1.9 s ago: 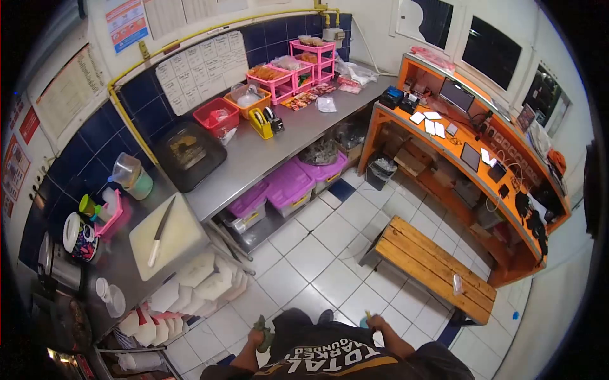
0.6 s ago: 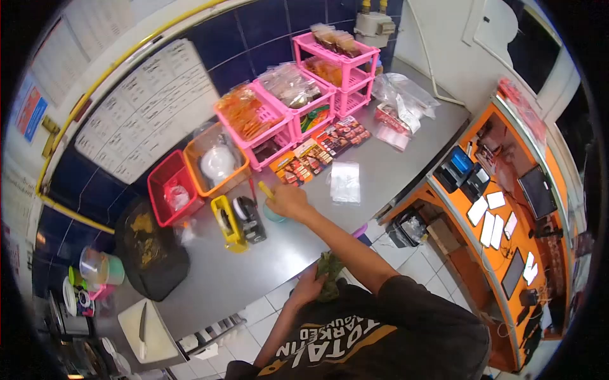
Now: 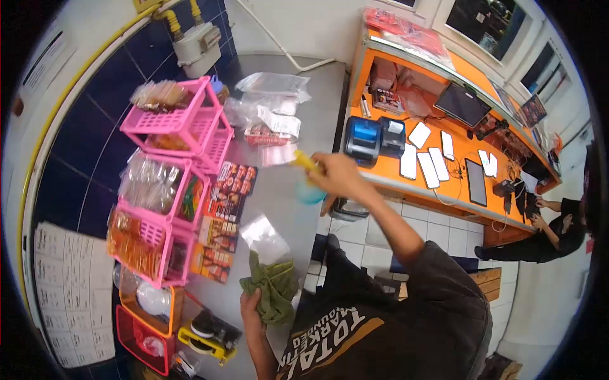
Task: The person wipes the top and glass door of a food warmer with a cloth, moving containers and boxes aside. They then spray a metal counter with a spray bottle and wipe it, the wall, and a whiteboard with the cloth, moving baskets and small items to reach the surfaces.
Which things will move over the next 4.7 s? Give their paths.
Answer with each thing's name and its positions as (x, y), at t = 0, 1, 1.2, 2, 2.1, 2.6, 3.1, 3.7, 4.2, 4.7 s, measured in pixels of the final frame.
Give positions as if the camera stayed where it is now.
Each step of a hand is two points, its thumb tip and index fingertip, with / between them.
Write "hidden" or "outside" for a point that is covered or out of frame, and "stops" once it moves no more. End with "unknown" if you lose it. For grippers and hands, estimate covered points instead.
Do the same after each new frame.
green cloth: (272, 288) (284, 179) (281, 183) (277, 173) (283, 164) (282, 188) (248, 289) (251, 347) outside (246, 378)
teal spray bottle with yellow nozzle: (308, 182) (324, 82) stops
left hand: (256, 289)/(258, 282) (300, 189)/(285, 176) (301, 191)/(283, 178) (276, 174)/(272, 172) (271, 168)/(273, 162) (262, 223)/(263, 211) (256, 312)/(231, 301) (251, 350)/(256, 332) outside (248, 364)/(237, 370)
right hand: (308, 174)/(313, 166) (309, 74)/(311, 67) (278, 67)/(278, 59) (293, 117)/(290, 116) (290, 131)/(285, 127) (289, 166)/(292, 158) (261, 297)/(253, 286) outside (254, 336)/(245, 331) (282, 310)/(266, 301)

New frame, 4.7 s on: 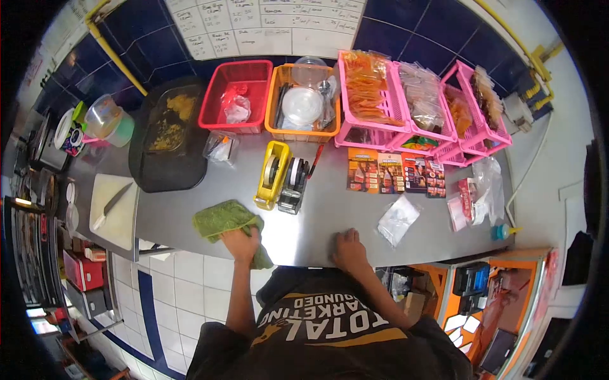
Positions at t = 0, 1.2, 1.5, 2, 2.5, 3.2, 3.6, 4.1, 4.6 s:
green cloth: (228, 226) (233, 224) (233, 224) (233, 224) (233, 224) (218, 223) (174, 127) (237, 106) (246, 98)
red plastic basket: (236, 96) (236, 96) (236, 96) (236, 96) (236, 92) (198, 88) (231, 113) (400, 183) (412, 177)
orange basket with lids and utensils: (304, 102) (304, 102) (304, 102) (299, 96) (298, 90) (290, 47) (426, 110) (509, 266) (495, 248)
small clear plastic container: (221, 148) (217, 147) (221, 149) (232, 153) (247, 177) stops
left hand: (253, 227)/(239, 215) (222, 163)/(217, 150) (212, 159)/(209, 148) (212, 157)/(211, 149) (223, 182)/(220, 172) (218, 231)/(218, 219) (182, 148)/(174, 134) (257, 116)/(252, 99) (289, 80)/(290, 78)
right hand: (333, 253)/(340, 235) (304, 183)/(313, 170) (267, 142)/(276, 132) (258, 107)/(274, 107) (263, 98)/(276, 100) (245, 77)/(267, 77) (347, 163)/(362, 164) (454, 288)/(472, 279) (450, 269)/(464, 269)

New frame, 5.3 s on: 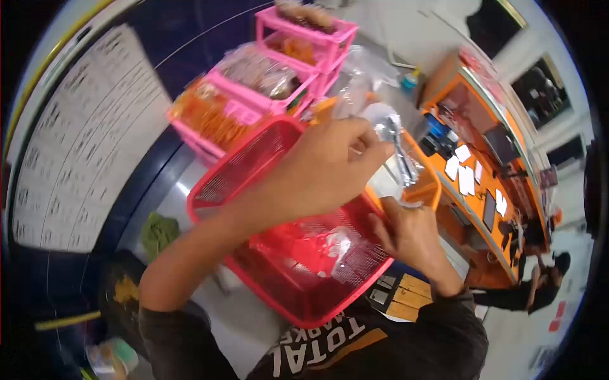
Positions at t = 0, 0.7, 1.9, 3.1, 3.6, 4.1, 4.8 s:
green cloth: (160, 235) (173, 236) (169, 262) (207, 330) (179, 330) (111, 335) (45, 259)
red plastic basket: (290, 228) (313, 166) (188, 205) (139, 255) stops
orange basket with lids and utensils: (390, 157) (395, 127) (310, 64) (180, 189) stops
left hand: (369, 147)/(367, 148) (186, 239)/(173, 222) (177, 263)/(165, 250) (189, 339)/(191, 324) (180, 343)/(159, 326) (92, 322)/(87, 315) (30, 249)/(26, 252)
right hand: (375, 218)/(388, 215) (391, 183)/(394, 181) (290, 168)/(298, 155) (161, 253)/(165, 238) (167, 316)/(168, 308) (215, 302)/(204, 288) (336, 225)/(349, 213)

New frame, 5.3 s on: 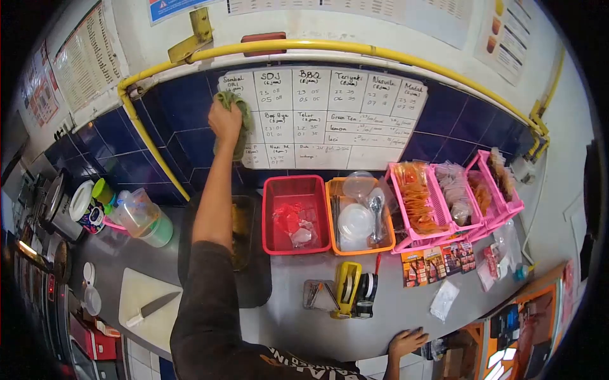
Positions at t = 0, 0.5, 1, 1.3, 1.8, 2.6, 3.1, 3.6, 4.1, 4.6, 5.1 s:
green cloth: (235, 119) (233, 116) (249, 119) (283, 109) (286, 119) (296, 113) (356, 113) (362, 114) (393, 118) (412, 118) (367, 147)
left hand: (233, 102)/(223, 96) (234, 102)/(225, 97) (246, 99)/(239, 97) (282, 96)/(272, 88) (284, 106)/(275, 98) (302, 103)/(294, 95) (356, 102)/(349, 92) (364, 103)/(358, 93) (395, 111)/(391, 98) (413, 116)/(416, 103) (367, 131)/(363, 125)

